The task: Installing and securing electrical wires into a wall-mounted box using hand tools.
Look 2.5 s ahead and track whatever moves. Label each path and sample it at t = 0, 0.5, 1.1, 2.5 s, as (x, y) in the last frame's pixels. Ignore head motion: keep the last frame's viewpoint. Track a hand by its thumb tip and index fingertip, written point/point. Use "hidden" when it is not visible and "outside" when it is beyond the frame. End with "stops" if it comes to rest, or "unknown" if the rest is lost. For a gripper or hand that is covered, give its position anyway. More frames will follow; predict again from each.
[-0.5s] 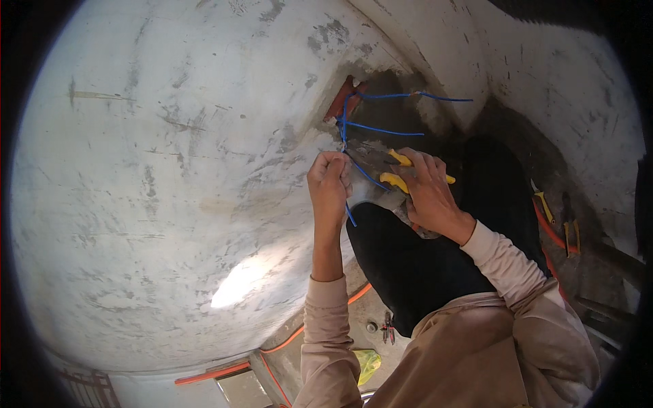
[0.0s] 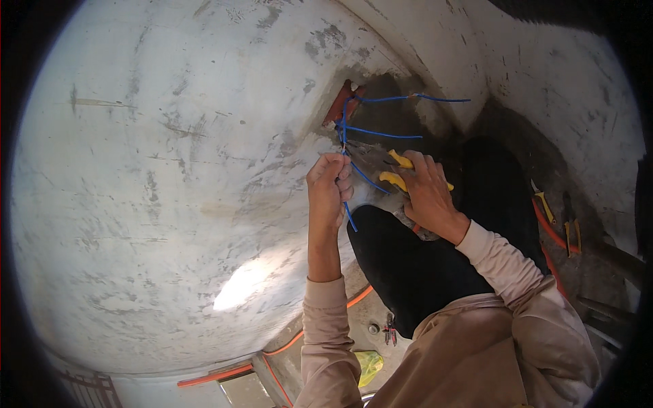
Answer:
yellow-handled pliers: (395, 170) (400, 178) (450, 199) hidden
blue electrical wire: (344, 153) (356, 154) (366, 151) (415, 128)
left hand: (338, 160)/(345, 162) (380, 159)/(366, 169) (365, 155)/(370, 153) (424, 147)/(405, 123)
right hand: (407, 194)/(401, 172) (407, 199)/(411, 186) (454, 226)/(459, 222) (416, 113)/(413, 95)

